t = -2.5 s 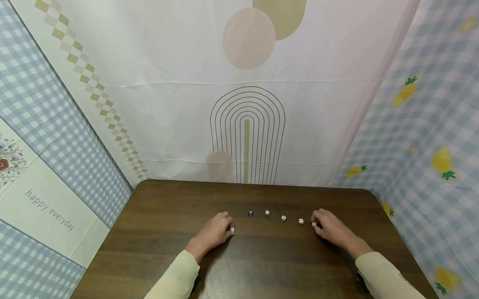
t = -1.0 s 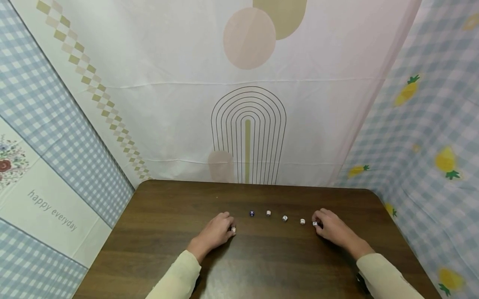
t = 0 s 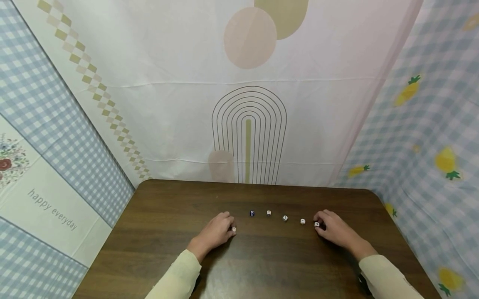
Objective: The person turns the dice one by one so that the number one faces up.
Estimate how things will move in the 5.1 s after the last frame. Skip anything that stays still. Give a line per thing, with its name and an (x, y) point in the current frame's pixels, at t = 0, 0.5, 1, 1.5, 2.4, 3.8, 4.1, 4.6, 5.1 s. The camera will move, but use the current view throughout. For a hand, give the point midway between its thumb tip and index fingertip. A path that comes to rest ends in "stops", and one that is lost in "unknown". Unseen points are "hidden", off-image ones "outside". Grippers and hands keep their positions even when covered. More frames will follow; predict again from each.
small white die: (317, 224) (316, 222) (302, 218) (278, 221) (254, 229) stops
right hand: (316, 225) (316, 223) (301, 219) (278, 222) (255, 231) (280, 216) (291, 215) (303, 220) (303, 222)

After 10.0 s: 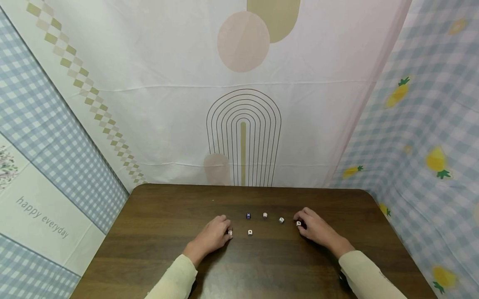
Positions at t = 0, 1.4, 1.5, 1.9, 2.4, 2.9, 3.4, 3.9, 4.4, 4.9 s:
small white die: (299, 223) (269, 229) (267, 231) (262, 233) stops
right hand: (298, 223) (269, 231) (267, 233) (263, 234) (261, 234) (261, 234) (271, 225) (283, 219) stops

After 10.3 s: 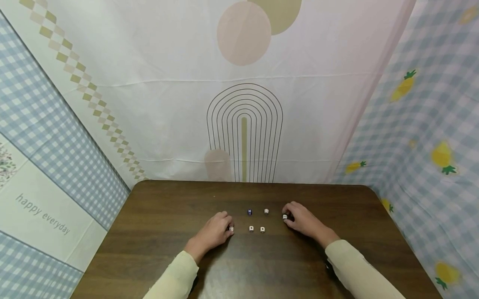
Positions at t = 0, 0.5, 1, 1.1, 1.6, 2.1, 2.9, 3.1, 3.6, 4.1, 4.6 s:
small white die: (285, 217) (285, 216) (285, 216) (284, 216) (283, 216) (283, 217) (277, 227) (275, 229) stops
right hand: (285, 217) (284, 218) (285, 218) (284, 218) (282, 217) (284, 218) (278, 228) (276, 230) (274, 232) (273, 231) (273, 219)

